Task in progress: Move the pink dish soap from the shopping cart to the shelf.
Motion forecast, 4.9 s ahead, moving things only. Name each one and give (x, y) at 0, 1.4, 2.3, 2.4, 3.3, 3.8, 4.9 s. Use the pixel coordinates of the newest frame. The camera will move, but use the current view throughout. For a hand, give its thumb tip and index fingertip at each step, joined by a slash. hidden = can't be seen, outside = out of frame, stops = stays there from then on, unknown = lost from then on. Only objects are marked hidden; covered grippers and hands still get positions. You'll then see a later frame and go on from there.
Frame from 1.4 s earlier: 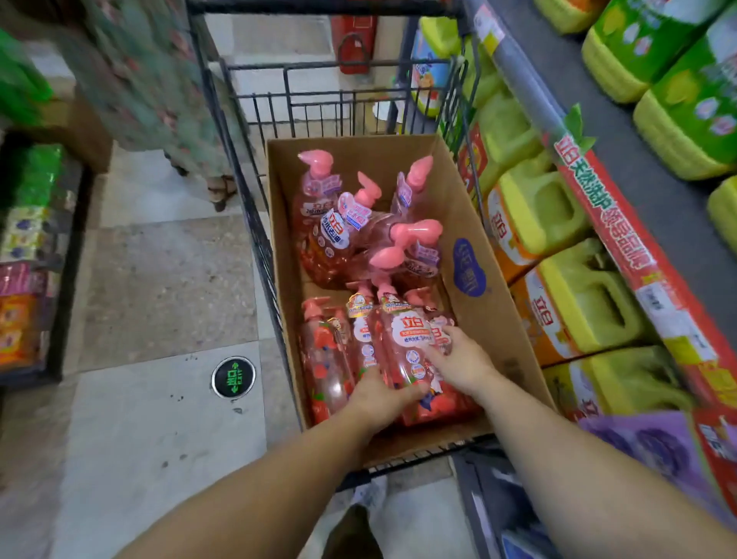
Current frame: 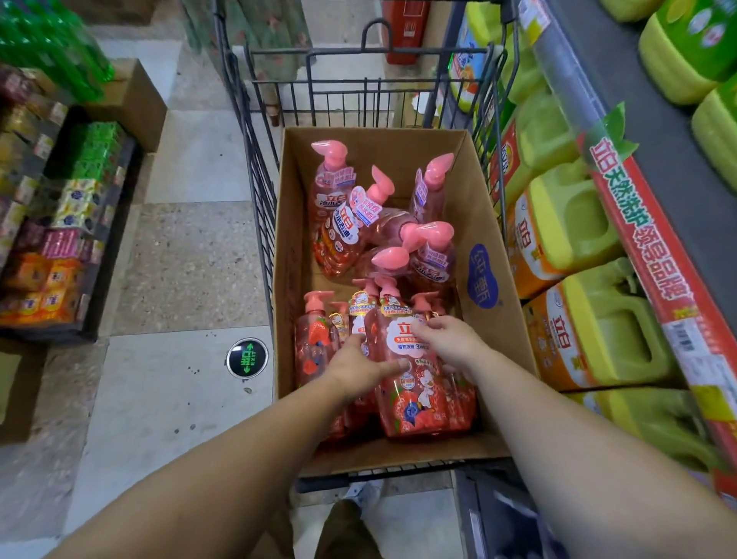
pink dish soap pump bottle: (431, 260) (464, 245) hidden hidden hidden hidden hidden
left hand: (410, 365)/(371, 341) (405, 292)/(362, 264) outside outside unknown
right hand: (409, 322)/(418, 328) (454, 237)/(478, 212) unknown

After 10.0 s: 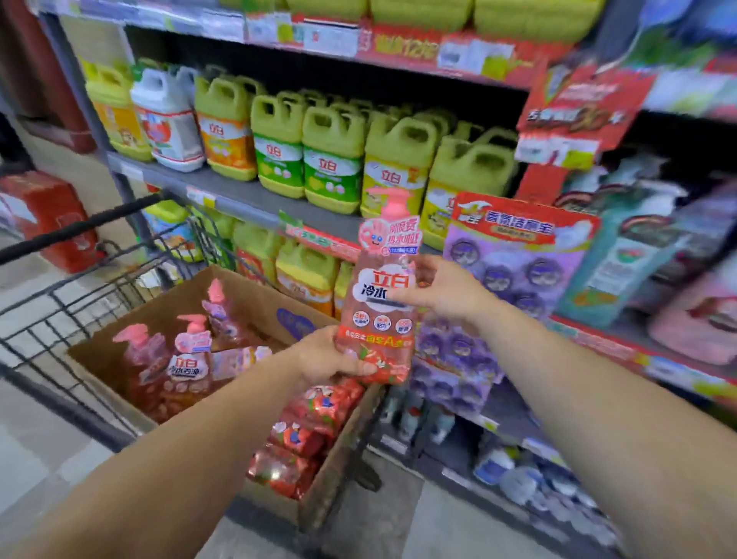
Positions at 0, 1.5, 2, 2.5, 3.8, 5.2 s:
pink dish soap pump bottle: (381, 297) hidden outside outside outside outside

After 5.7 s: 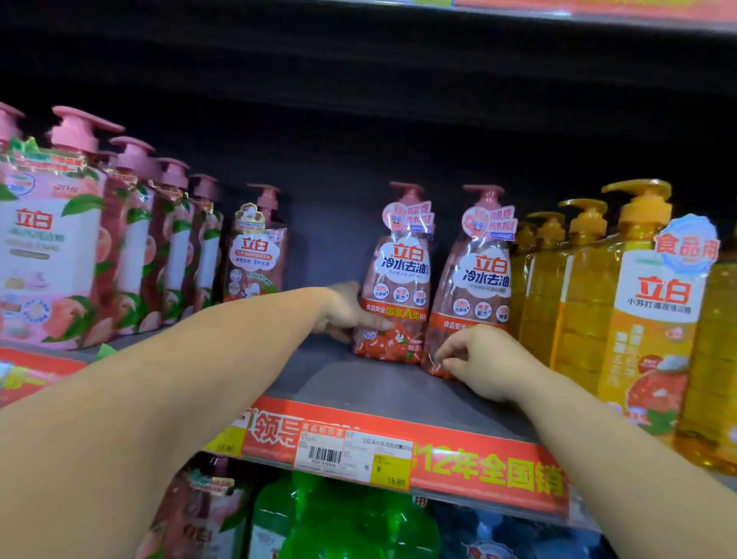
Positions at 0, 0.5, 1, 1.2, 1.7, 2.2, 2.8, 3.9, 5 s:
pink dish soap pump bottle: (398, 280) (393, 277) (395, 277) (396, 277) (394, 265) stops
pink dish soap pump bottle: (474, 286) (473, 285) (472, 284) (473, 285) (460, 259) stops
left hand: (393, 327)/(380, 306) (388, 327)/(383, 306) (379, 351)/(385, 320) (371, 361)/(371, 321) (328, 323)/(314, 292) outside unknown
right hand: (439, 361)/(434, 361) (440, 358)/(430, 351) (438, 358)/(426, 345) (438, 366)/(427, 344) (392, 339)/(387, 330) outside unknown

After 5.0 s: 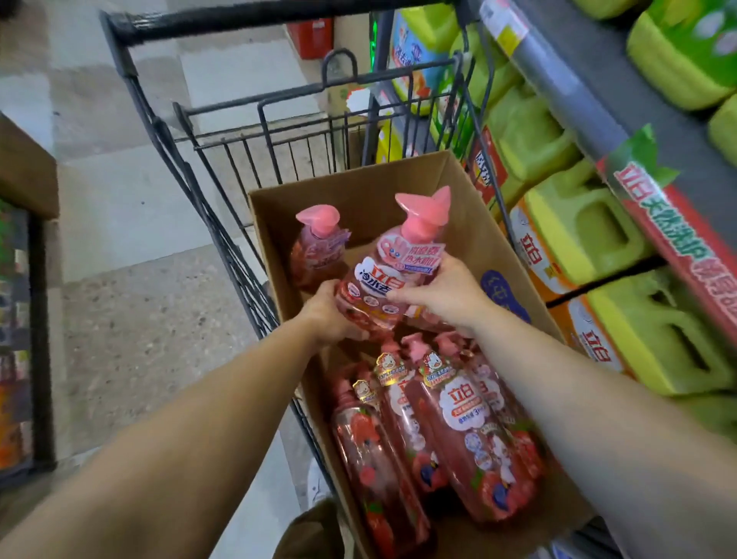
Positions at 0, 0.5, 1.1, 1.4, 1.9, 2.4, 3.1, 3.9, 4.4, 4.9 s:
pink dish soap pump bottle: (386, 277) (686, 322) hidden hidden hidden hidden hidden hidden hidden hidden
left hand: (370, 340)/(344, 287) (565, 415)/(583, 376) unknown
right hand: (390, 300)/(400, 267) (721, 360)/outside unknown

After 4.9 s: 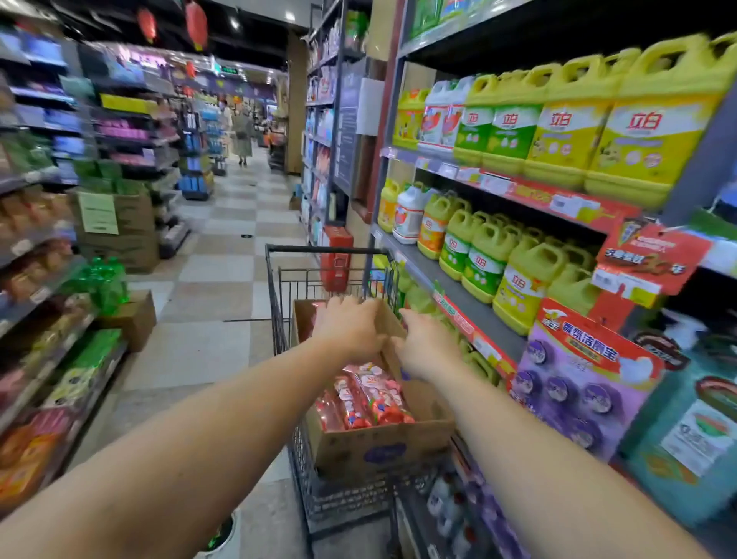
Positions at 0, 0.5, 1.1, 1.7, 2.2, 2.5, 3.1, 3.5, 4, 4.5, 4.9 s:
pink dish soap pump bottle: hidden (357, 362) (357, 362) (364, 369) (359, 363) (360, 367) (365, 367) (366, 361) (362, 327) (404, 303) (593, 392)
left hand: (388, 336)/(376, 305) (348, 315)/(338, 293) (347, 352)/(339, 341) (348, 374)/(354, 353) (346, 376)/(355, 356) (345, 368)/(351, 366) (354, 365)/(362, 359) (352, 367)/(351, 357) (347, 340)/(354, 331) (379, 340)/(398, 337) (526, 462)/(569, 444)
right hand: (391, 335)/(396, 314) (394, 312)/(399, 298) (385, 351)/(394, 346) (383, 382)/(392, 379) (367, 355)/(371, 345) (380, 366)/(384, 360) (374, 370)/(373, 366) (391, 358)/(399, 351) (360, 328)/(368, 325) (405, 299)/(414, 289) (575, 393)/(628, 383)

